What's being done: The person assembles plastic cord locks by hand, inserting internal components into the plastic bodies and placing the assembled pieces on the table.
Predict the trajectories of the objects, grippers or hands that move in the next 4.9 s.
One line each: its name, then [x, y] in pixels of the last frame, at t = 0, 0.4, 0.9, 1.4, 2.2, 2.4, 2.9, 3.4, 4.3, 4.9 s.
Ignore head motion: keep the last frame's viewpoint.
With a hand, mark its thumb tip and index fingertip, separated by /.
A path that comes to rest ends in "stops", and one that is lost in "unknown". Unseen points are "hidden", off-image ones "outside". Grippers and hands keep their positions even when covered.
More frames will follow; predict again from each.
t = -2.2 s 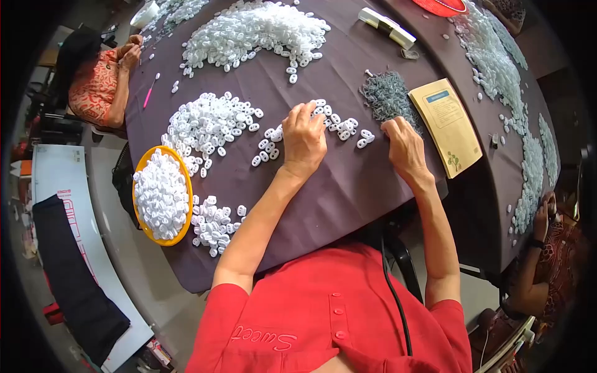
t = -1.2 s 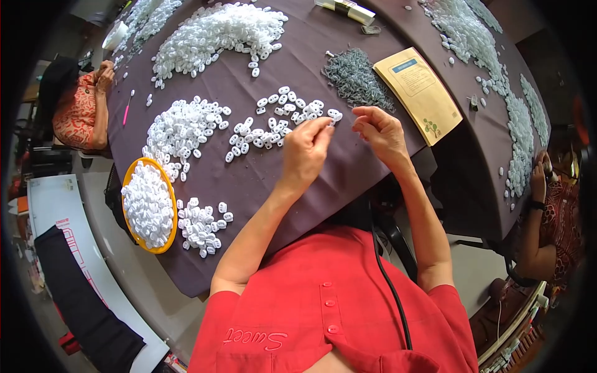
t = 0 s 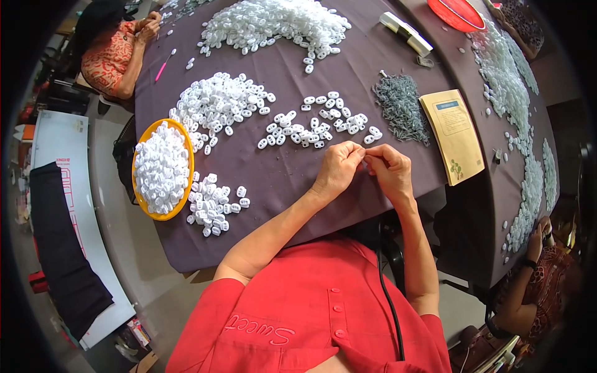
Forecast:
left hand: [363, 149]/[364, 156] [337, 124]/[333, 123] [341, 120]/[335, 120] [339, 124]/[338, 118] [342, 165]/[344, 164] [335, 160]/[340, 160] [331, 162]/[336, 162] [332, 164]/[335, 163] [332, 166]/[336, 168] [332, 165]/[333, 169]
right hand: [369, 158]/[367, 155] [370, 157]/[370, 155] [367, 158]/[369, 155] [366, 158]/[367, 155] [349, 164]/[350, 160] [346, 161]/[346, 156] [342, 164]/[340, 160] [345, 167]/[340, 167] [339, 166]/[336, 166] [374, 141]/[369, 134]

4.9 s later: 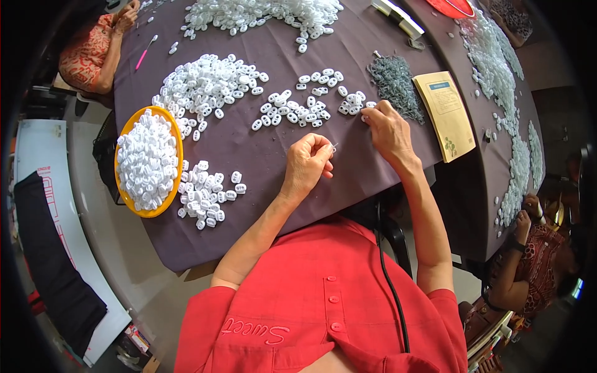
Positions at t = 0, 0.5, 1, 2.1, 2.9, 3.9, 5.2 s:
white oval cord lock body: [365, 117] hidden hidden [342, 138] [335, 142] [338, 142] [337, 148]
right hand: [370, 119]/[366, 113] [360, 132]/[363, 131] [348, 147]/[345, 141] [345, 138]/[343, 132] [339, 146]/[336, 137] [334, 152]/[334, 134] [336, 153]/[333, 140]

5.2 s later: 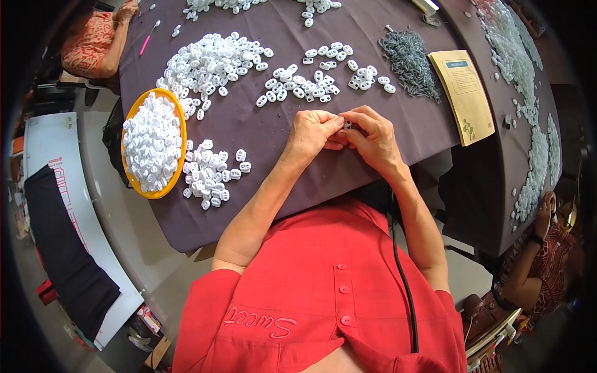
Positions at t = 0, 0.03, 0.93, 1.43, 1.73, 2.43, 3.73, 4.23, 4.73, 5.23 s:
white oval cord lock body: [347, 125] [347, 125] [344, 128] [341, 126] [306, 138] [264, 146] stops
left hand: [340, 116]/[345, 124] [341, 116]/[345, 125] [341, 122]/[343, 133] [334, 120]/[336, 131] [303, 132]/[305, 140] [312, 111]/[309, 106] [356, 118]/[356, 119] [356, 124]/[357, 117] [350, 118]/[352, 118] [350, 119]/[354, 120]
right hand: [346, 131]/[343, 116] [347, 131]/[344, 117] [343, 132]/[343, 122] [343, 132]/[341, 118] [402, 106]/[400, 101] [412, 97]/[414, 98] [362, 119]/[361, 116] [365, 118]/[362, 119] [362, 118]/[358, 109] [360, 121]/[358, 112]

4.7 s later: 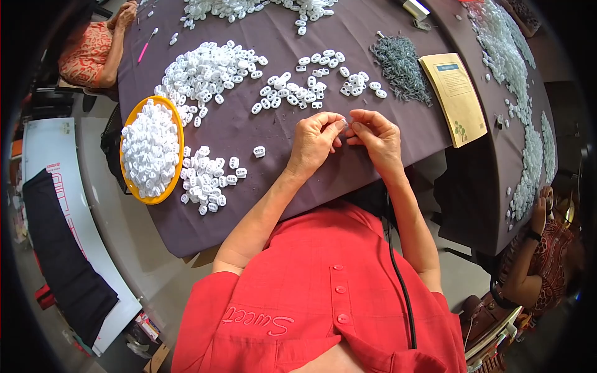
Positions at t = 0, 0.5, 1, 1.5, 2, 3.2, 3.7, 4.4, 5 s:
left hand: [342, 123]/[344, 123] [343, 124]/[347, 125] [342, 124]/[346, 126] [344, 123]/[348, 125] [344, 124]/[348, 126] [345, 120]/[348, 123] [337, 120]/[341, 122] [332, 116]/[337, 118] [331, 114]/[334, 114]
right hand: [354, 123]/[351, 114] [353, 126]/[351, 117] [357, 126]/[350, 119] [357, 124]/[352, 118] [357, 125]/[352, 118] [356, 125]/[353, 119] [352, 123]/[350, 121] [359, 93]/[358, 90] [357, 127]/[357, 112]

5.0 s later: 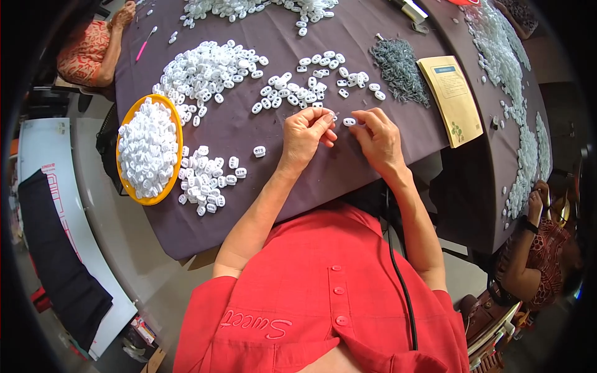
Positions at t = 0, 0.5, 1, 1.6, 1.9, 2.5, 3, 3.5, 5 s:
white oval cord lock body: [349, 121] [347, 125] [338, 123] [347, 115] [347, 116] [341, 119] [345, 116] [344, 124] [345, 132]
right hand: [356, 127]/[356, 112] [358, 125]/[358, 118] [347, 127]/[347, 119] [350, 116]/[350, 110] [349, 117]/[349, 110] [346, 121]/[345, 112] [343, 127]/[345, 111] [344, 131]/[343, 114] [341, 137]/[339, 125]

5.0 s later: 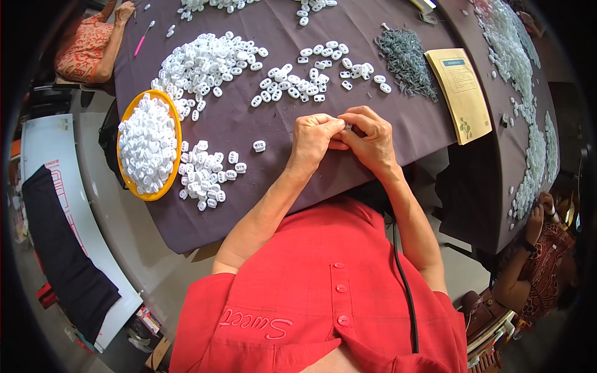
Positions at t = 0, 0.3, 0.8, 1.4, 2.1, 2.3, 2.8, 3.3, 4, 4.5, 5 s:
white oval cord lock body: [348, 126] [349, 125] [280, 146] [257, 155] stops
small white plastic insert: hidden hidden hidden hidden [357, 103] [354, 108] [343, 111] stops
left hand: [342, 119]/[346, 126] [342, 118]/[346, 124] [278, 143]/[276, 147] [332, 100]/[330, 94] [355, 100]/[350, 99] [355, 108]/[350, 110] [343, 110]/[347, 112] stops
right hand: [344, 130]/[342, 118] [345, 127]/[343, 117] [373, 104]/[374, 96] [373, 102]/[373, 100] [371, 102]/[372, 100] [360, 106]/[359, 104] [355, 113]/[351, 111] [353, 115]/[353, 106] [352, 118]/[352, 108] [353, 117]/[351, 105] [367, 106]/[367, 98]

